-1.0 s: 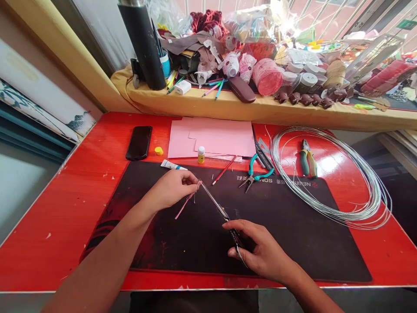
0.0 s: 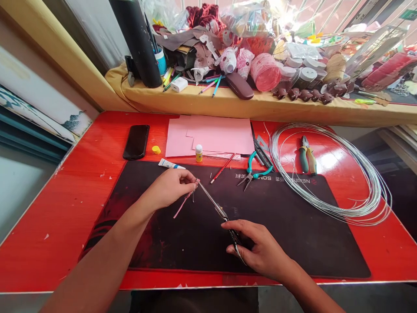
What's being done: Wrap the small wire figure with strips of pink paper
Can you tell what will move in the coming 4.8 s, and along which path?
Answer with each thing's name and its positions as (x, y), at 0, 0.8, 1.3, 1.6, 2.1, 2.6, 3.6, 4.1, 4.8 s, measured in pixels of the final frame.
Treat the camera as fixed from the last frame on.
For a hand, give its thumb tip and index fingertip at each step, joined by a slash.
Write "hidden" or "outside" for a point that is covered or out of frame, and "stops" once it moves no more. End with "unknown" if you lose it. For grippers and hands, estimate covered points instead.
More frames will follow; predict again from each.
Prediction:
metal scissors: (225, 217) (226, 219) (226, 221) (226, 222) (225, 227) (227, 224) (228, 223) stops
right hand: (227, 248)/(220, 229) (228, 246)/(221, 229) (228, 251)/(222, 232) (227, 252)/(222, 235) (227, 258)/(223, 240) (229, 256)/(223, 235) (229, 254)/(224, 234) (230, 254)/(224, 234) (230, 251)/(224, 233)

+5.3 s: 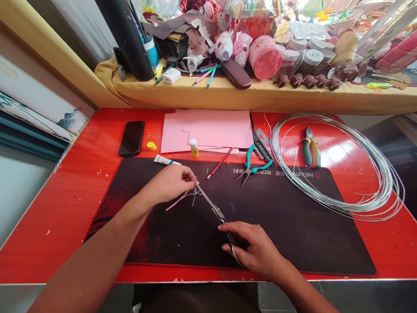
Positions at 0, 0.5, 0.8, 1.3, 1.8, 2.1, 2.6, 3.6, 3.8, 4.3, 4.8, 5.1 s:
metal scissors: (222, 219) (223, 221) (222, 221) (240, 202) (272, 180) (272, 177) (262, 183) stops
small wire figure: (192, 191) (193, 194) (193, 195) (200, 199) (209, 190) (207, 191) (209, 196) (207, 188) (209, 189) (211, 189) stops
left hand: (196, 184)/(195, 186) (197, 187)/(195, 188) (197, 187)/(195, 188) (202, 192)/(200, 189) (214, 191)/(209, 189) (210, 192)/(206, 189) (210, 195)/(206, 191) (200, 183)/(200, 180) (201, 183)/(201, 181) (199, 179)/(203, 175) (209, 190)/(208, 189) (209, 189)/(208, 190)
right hand: (223, 247)/(217, 231) (222, 250)/(217, 231) (223, 247)/(218, 232) (237, 222)/(234, 209) (267, 198)/(268, 185) (266, 198)/(266, 182) (254, 201)/(249, 196) (207, 184)/(208, 194) (209, 185)/(210, 195) (210, 185)/(212, 194) (212, 183)/(214, 193) (213, 183)/(215, 192)

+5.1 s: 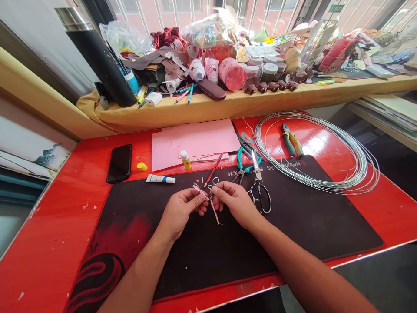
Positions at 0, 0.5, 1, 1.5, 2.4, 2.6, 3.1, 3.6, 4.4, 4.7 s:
metal scissors: (259, 180) (259, 180) (259, 180) (259, 180) (259, 180) (259, 180) (259, 180) (274, 178) stops
small pink paper strip: (200, 191) (201, 192) (200, 190) (172, 194) (117, 201) stops
left hand: (208, 194)/(208, 197) (209, 197)/(209, 198) (205, 193)/(203, 194) (199, 189)/(197, 196) (192, 192)/(194, 186) (198, 187)/(199, 194) (187, 185)/(189, 188) (187, 185)/(189, 187) (196, 189)/(196, 194) (196, 189)/(197, 194)
right hand: (211, 187)/(214, 197) (212, 187)/(215, 198) (208, 194)/(211, 206) (213, 186)/(216, 198) (209, 192)/(214, 202) (209, 191)/(214, 201) (219, 181)/(211, 189) (237, 175)/(237, 181) (207, 194)/(214, 200) (207, 198)/(215, 202)

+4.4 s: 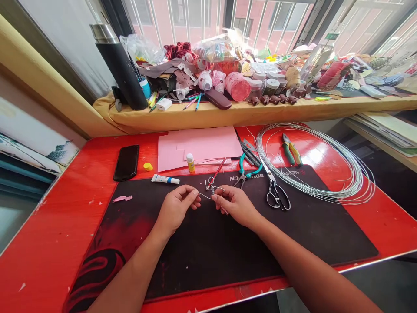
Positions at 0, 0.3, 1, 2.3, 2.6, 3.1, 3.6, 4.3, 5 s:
left hand: (200, 190)/(199, 196) (200, 190)/(200, 195) (199, 191)/(199, 197) (207, 198)/(202, 199) (206, 197)/(201, 199) (207, 194)/(202, 196) (201, 191)/(201, 191) stops

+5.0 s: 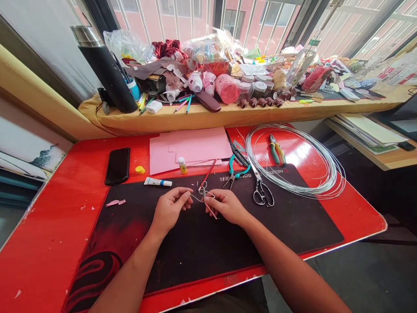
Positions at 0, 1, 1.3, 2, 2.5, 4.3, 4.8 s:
yellow glue stick: (182, 165) (179, 165) (190, 164) (195, 164) stops
notched pink paper sheet: (199, 145) (199, 145) (199, 145) (199, 145) (198, 145) (228, 119) (182, 232)
left hand: (191, 192)/(193, 192) (182, 169)/(182, 167) (193, 167)/(192, 166) (178, 142)/(167, 141) (177, 145)/(168, 141) (182, 121)/(175, 125) (137, 248)/(132, 251)

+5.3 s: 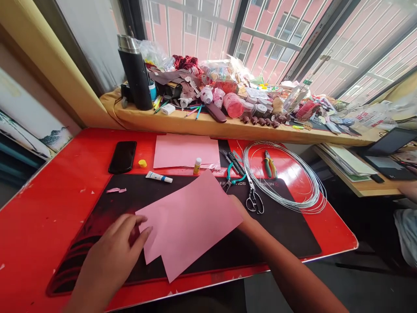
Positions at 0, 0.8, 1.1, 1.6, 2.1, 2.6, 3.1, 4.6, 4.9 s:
metal scissors: (251, 190) (251, 190) (251, 190) (251, 190) (251, 190) (251, 190) (251, 190) (256, 223) (207, 237)
notched pink paper sheet: (189, 222) (190, 226) (189, 221) (187, 226) (188, 229) (188, 230) (187, 229) (183, 172) (175, 148)
left hand: (149, 226)/(146, 221) (162, 208)/(159, 206) (166, 200)/(166, 193) (167, 197)/(167, 193) (167, 199)/(168, 198) (169, 199)/(168, 199) (170, 198)/(168, 197) (138, 163)/(135, 157) (132, 150)/(128, 146)
right hand: (215, 209)/(226, 212) (229, 184)/(232, 196) (228, 180)/(226, 188) (228, 178)/(233, 189) (229, 178)/(229, 184) (239, 175)/(236, 179) (259, 198)/(259, 196) (274, 241)/(251, 215) (224, 271)/(203, 232)

